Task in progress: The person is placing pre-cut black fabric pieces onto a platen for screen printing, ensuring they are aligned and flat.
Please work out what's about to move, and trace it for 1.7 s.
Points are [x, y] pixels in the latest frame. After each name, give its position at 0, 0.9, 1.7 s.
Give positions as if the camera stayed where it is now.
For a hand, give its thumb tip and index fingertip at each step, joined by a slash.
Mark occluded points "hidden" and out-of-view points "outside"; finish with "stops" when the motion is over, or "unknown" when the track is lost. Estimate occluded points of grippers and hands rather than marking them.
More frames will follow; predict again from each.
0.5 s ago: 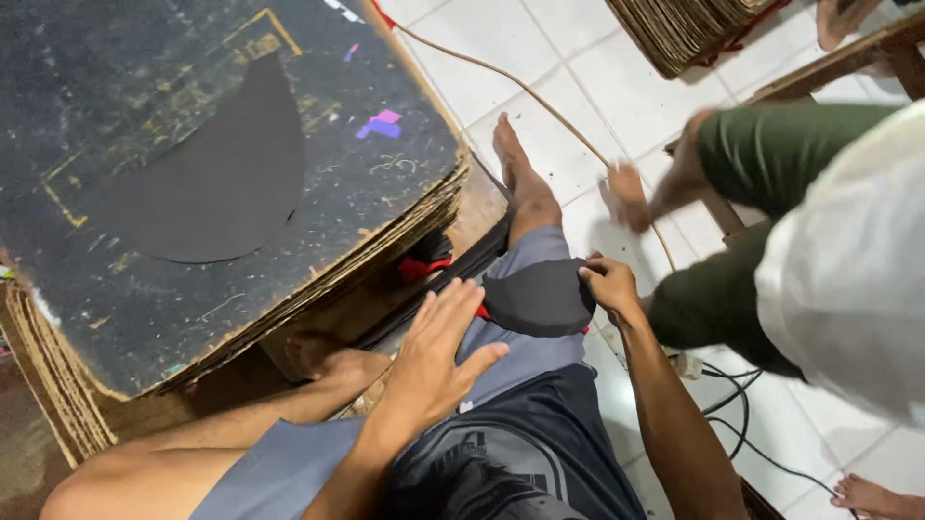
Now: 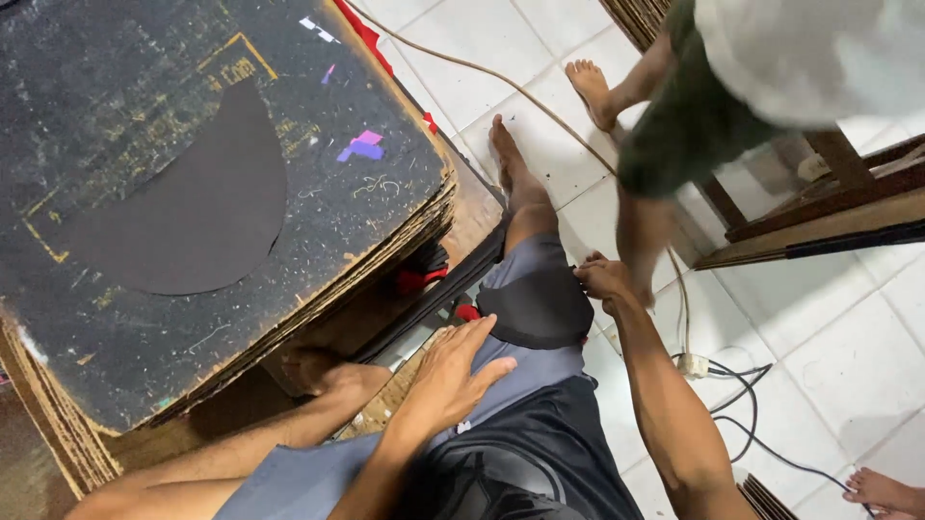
black fabric piece: [536, 308] [541, 309] [457, 313]
left hand: [510, 362]/[493, 320] [531, 342]/[521, 307] [419, 348]/[427, 336]
right hand: [575, 271]/[581, 264] [583, 272]/[584, 265] [517, 292]/[505, 290]

